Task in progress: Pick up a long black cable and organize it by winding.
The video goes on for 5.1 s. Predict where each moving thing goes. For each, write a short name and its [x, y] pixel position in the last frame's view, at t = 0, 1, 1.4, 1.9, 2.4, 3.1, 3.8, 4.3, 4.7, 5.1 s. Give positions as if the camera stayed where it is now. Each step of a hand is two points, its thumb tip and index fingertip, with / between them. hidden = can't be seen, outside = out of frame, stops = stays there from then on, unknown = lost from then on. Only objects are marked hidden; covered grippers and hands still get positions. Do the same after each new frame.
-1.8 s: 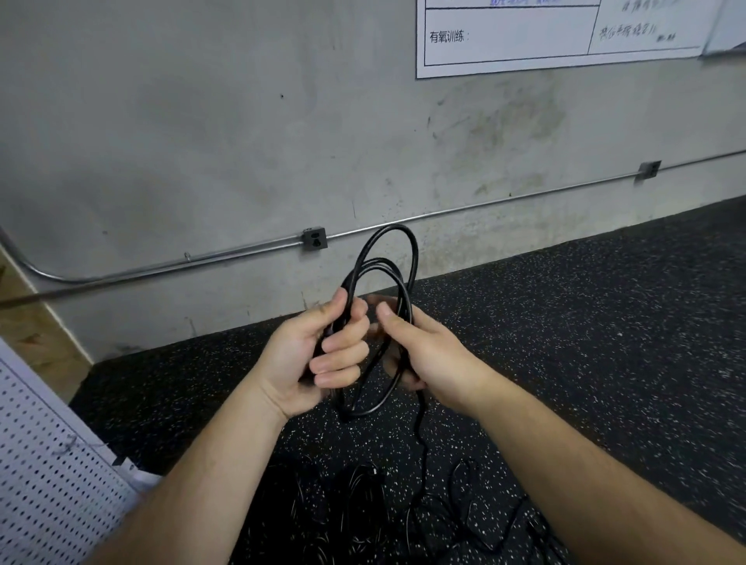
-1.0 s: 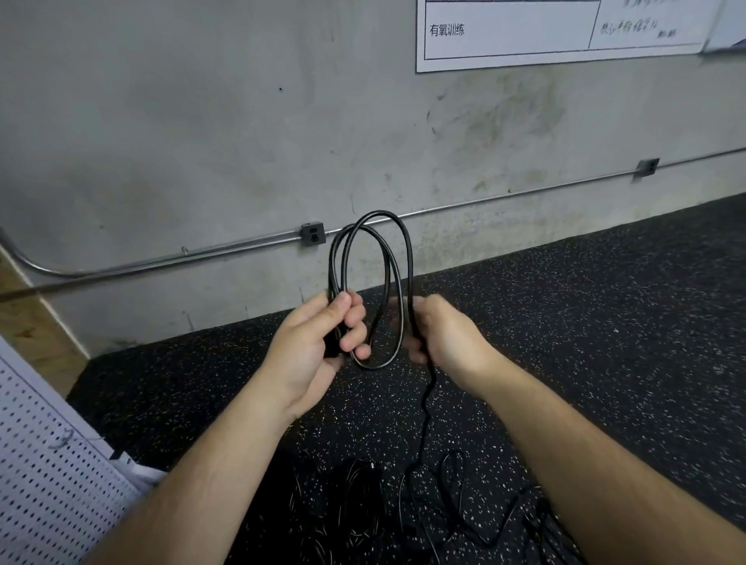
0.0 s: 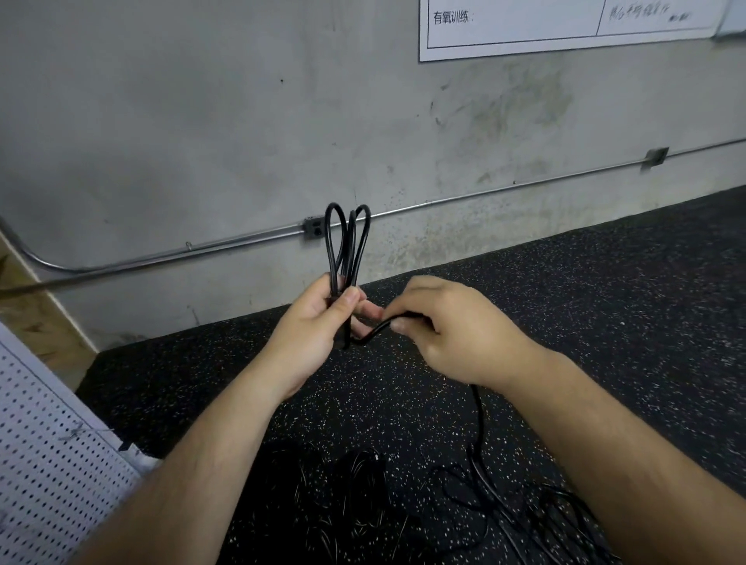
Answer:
long black cable: [349, 275] [336, 279] [384, 295] [387, 305] [428, 308] [407, 302] [356, 275] [377, 287] [363, 276] [350, 263]
left hand: [354, 290]/[363, 297] [311, 262]/[342, 287] [349, 272]/[366, 309] [369, 292]/[384, 313] [414, 335]/[418, 316] [397, 326]/[405, 346] [365, 289]/[375, 304] [399, 308]/[403, 302] [383, 293]/[387, 298] [370, 288]/[375, 291]
right hand: [394, 319]/[380, 313] [435, 281]/[415, 301] [405, 278]/[380, 303] [401, 334]/[386, 320] [381, 281]/[424, 274] [376, 260]/[399, 297] [441, 357]/[436, 358] [402, 326]/[384, 304] [434, 334]/[417, 287] [473, 388]/[443, 340]

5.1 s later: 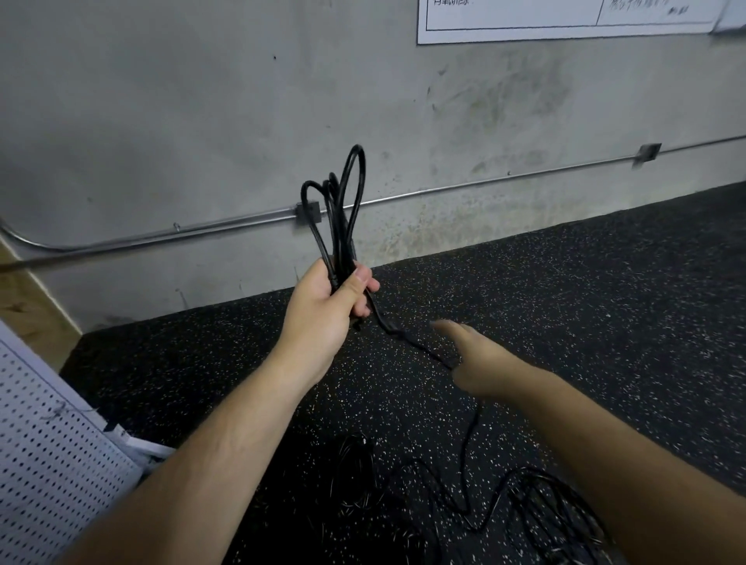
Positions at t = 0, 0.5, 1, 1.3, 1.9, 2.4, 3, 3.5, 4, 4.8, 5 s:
long black cable: [342, 245] [325, 237] [288, 248] [296, 239] [374, 282] [331, 267] [408, 312] [411, 303] [350, 265] [358, 279] [365, 283]
left hand: [360, 269]/[366, 273] [349, 262]/[353, 265] [310, 254]/[313, 259] [308, 248]/[323, 254] [386, 290]/[385, 305] [348, 259]/[328, 281] [399, 287]/[403, 329] [400, 308]/[404, 320] [348, 263]/[350, 277] [350, 261]/[355, 274] [359, 269]/[372, 282]
right hand: [461, 372]/[433, 325] [366, 364]/[358, 348] [407, 315]/[412, 324] [423, 337]/[425, 352] [385, 311]/[426, 295] [421, 312]/[418, 321] [452, 224]/[416, 266] [439, 213]/[427, 227] [385, 409]/[386, 408] [417, 354]/[410, 369] [375, 368]/[379, 397]

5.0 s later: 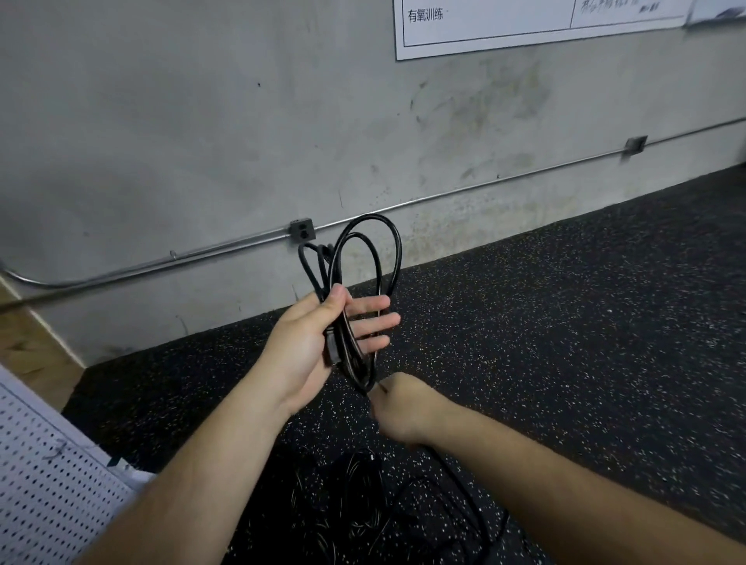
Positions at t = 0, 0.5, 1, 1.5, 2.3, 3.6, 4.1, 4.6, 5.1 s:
long black cable: [352, 301] [333, 301] [396, 340] [367, 310] [369, 321] [350, 287] [321, 276] [383, 292] [401, 319]
left hand: [344, 288]/[358, 300] [345, 298]/[354, 308] [397, 339]/[396, 359] [353, 283]/[357, 311] [362, 311]/[356, 342] [336, 293]/[352, 305] [308, 280]/[325, 293] [379, 317]/[375, 318] [396, 333]/[397, 332]
right hand: [370, 385]/[375, 414] [407, 399]/[405, 405] [441, 294]/[471, 281] [450, 284]/[443, 308] [357, 273]/[359, 299] [395, 333]/[386, 316] [405, 367]/[401, 387] [392, 371]/[389, 379] [396, 333]/[425, 313]

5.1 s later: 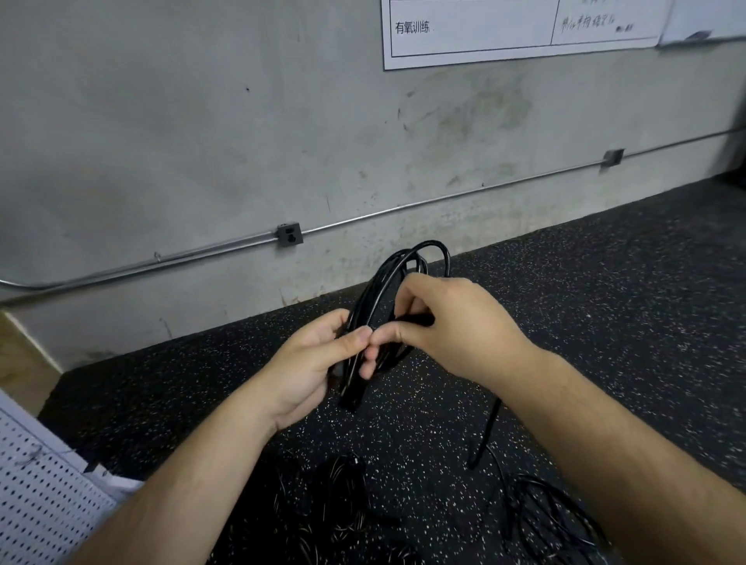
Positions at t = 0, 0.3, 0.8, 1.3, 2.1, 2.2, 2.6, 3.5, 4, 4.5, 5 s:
long black cable: [380, 320] [322, 274] [373, 316] [381, 333] [397, 359] [393, 355] [331, 296] [341, 307] [325, 312] [375, 341] [335, 305]
left hand: [375, 333]/[376, 332] [302, 288]/[296, 290] [342, 327]/[364, 327] [370, 334]/[375, 342] [430, 389]/[414, 347] [406, 362]/[394, 354] [322, 296]/[318, 299] [344, 310]/[344, 305] [331, 301]/[326, 299] [385, 336]/[383, 338] [342, 312]/[321, 309]
right hand: [374, 333]/[402, 314] [447, 305]/[449, 327] [442, 256]/[425, 261] [390, 293]/[406, 276] [414, 295]/[411, 277] [406, 295]/[412, 283] [389, 375]/[392, 373] [357, 379]/[379, 368] [405, 378]/[416, 384] [370, 350]/[417, 335] [458, 302]/[462, 319]

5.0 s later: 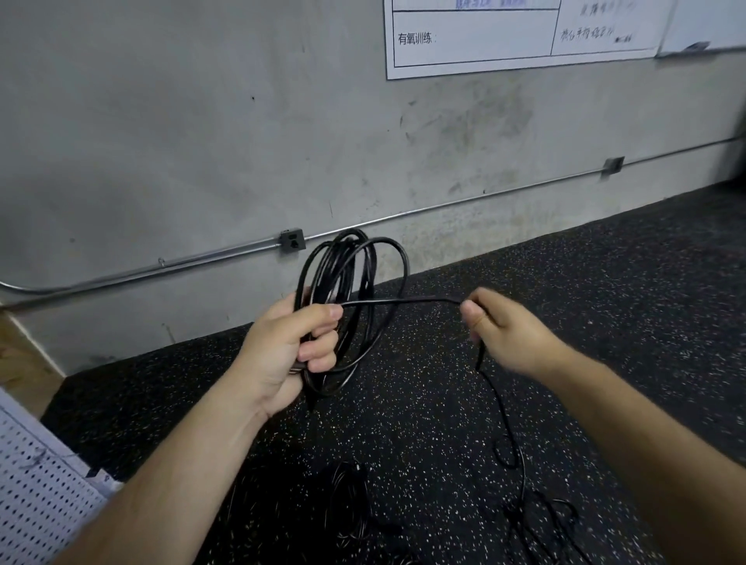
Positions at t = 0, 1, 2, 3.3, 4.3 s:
long black cable: [340, 310] [321, 310] [337, 325] [386, 340] [359, 322]
left hand: [347, 317]/[327, 314] [307, 284]/[308, 290] [325, 301]/[328, 304] [379, 311]/[387, 334] [366, 301]/[371, 308]
right hand: [461, 308]/[464, 325] [406, 377]/[410, 392] [411, 378]/[438, 408] [402, 297]/[440, 304] [402, 341]/[398, 360]

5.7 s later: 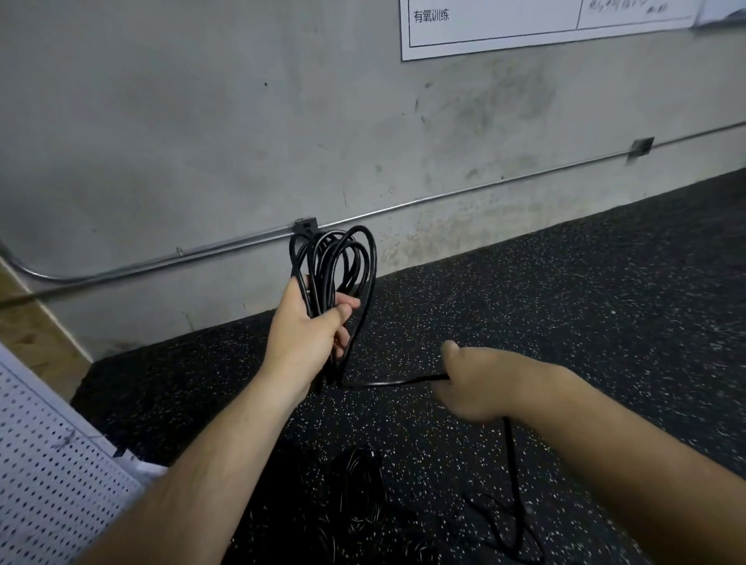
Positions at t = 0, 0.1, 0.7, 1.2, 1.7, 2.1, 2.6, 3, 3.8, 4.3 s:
long black cable: [333, 297] [336, 307] [348, 328] [361, 325] [416, 352] [418, 379] [413, 370] [424, 382] [404, 395] [313, 289]
left hand: [344, 306]/[335, 284] [353, 312]/[346, 296] [368, 315]/[352, 315] [401, 322]/[367, 300] [436, 374]/[431, 337] [423, 395]/[432, 378] [402, 363]/[404, 351] [386, 419]/[399, 384] [427, 391]/[408, 389] [300, 251]/[299, 276]
right hand: [435, 379]/[448, 372] [420, 366]/[435, 368] [515, 354]/[511, 364] [449, 367]/[448, 382] [426, 322]/[454, 296] [438, 376]/[408, 306] [442, 347]/[439, 333] [454, 327]/[444, 315] [426, 329]/[412, 311] [423, 414]/[414, 390]

